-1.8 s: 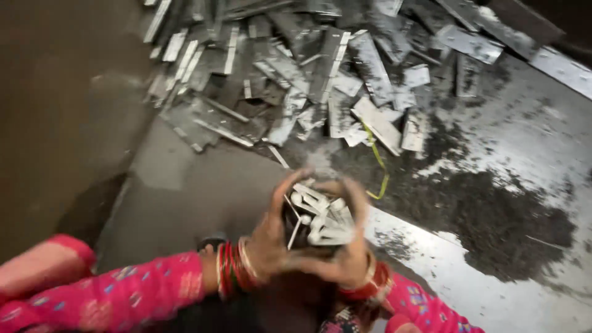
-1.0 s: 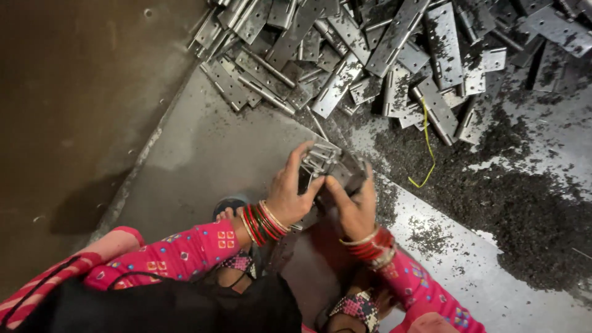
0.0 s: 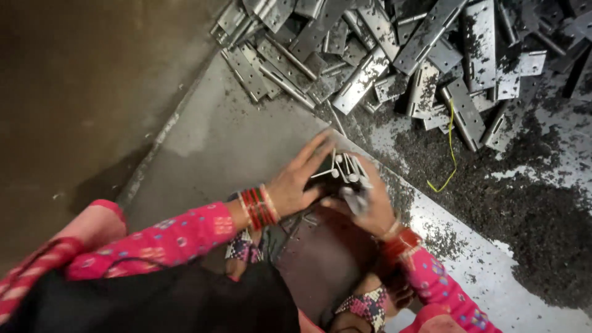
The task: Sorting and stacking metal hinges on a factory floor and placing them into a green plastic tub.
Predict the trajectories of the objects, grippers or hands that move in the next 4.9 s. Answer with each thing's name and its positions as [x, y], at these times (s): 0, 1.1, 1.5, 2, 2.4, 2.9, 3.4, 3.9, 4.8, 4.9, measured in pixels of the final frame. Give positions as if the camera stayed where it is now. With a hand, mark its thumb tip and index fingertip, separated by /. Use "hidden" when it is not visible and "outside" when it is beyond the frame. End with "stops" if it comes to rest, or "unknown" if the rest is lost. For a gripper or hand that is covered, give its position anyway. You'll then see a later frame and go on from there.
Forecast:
bundle of steel hinges: [342, 178] [391, 193] [388, 198] [406, 210] [423, 215] [460, 227] [501, 248] [509, 270] [508, 301] [501, 295]
shiny steel hinge: hidden [368, 172] [302, 225] [315, 257] [293, 226] [350, 180] [328, 238] [375, 211] [383, 218] [419, 228]
left hand: [326, 185]/[329, 137] [368, 187]/[354, 162] [319, 232]/[304, 218] [304, 254]/[306, 248] [303, 239]/[306, 214] [338, 180]/[350, 175] [324, 232]/[331, 229] [377, 199]/[380, 196] [388, 214]/[392, 216] [409, 223]/[412, 223]
right hand: [332, 192]/[354, 156] [392, 183]/[381, 171] [390, 193]/[382, 182] [410, 207]/[400, 192] [429, 214]/[418, 196] [465, 226]/[454, 208] [510, 251]/[505, 239] [523, 276]/[511, 259] [522, 304]/[518, 284] [517, 300]/[514, 281]

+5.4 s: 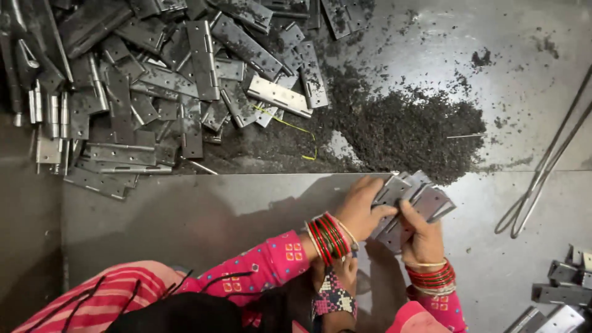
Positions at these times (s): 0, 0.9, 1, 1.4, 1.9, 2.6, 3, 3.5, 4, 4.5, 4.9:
bundle of steel hinges: [414, 205] [415, 185] [452, 214] [384, 192] [370, 228] [366, 219] [384, 222] [386, 189] [431, 231] [576, 315] hidden
left hand: [397, 213]/[391, 188] [393, 198]/[394, 159] [415, 211]/[418, 164] [366, 205]/[374, 173] [351, 236]/[368, 201] [356, 228]/[364, 200] [359, 215]/[360, 190] [372, 206]/[370, 168] [424, 258]/[418, 207] [461, 279]/[481, 255] [396, 213]/[405, 192]
right hand: [411, 206]/[415, 192] [401, 190]/[404, 177] [420, 201]/[438, 175] [377, 206]/[383, 185] [370, 240]/[391, 206] [357, 235]/[381, 193] [367, 227]/[384, 191] [369, 199]/[376, 174] [436, 232]/[413, 210] outside outside

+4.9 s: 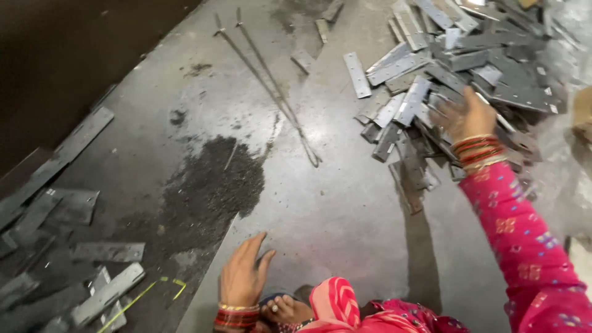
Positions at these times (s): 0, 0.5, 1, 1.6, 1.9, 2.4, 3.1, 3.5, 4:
left hand: [272, 251]/[262, 232] [220, 261]/[205, 256] outside outside outside outside outside outside outside
right hand: [472, 91]/[468, 94] [220, 174]/[218, 160] [116, 292]/[105, 270] [115, 276]/[106, 261] [116, 288]/[85, 270] outside outside outside outside

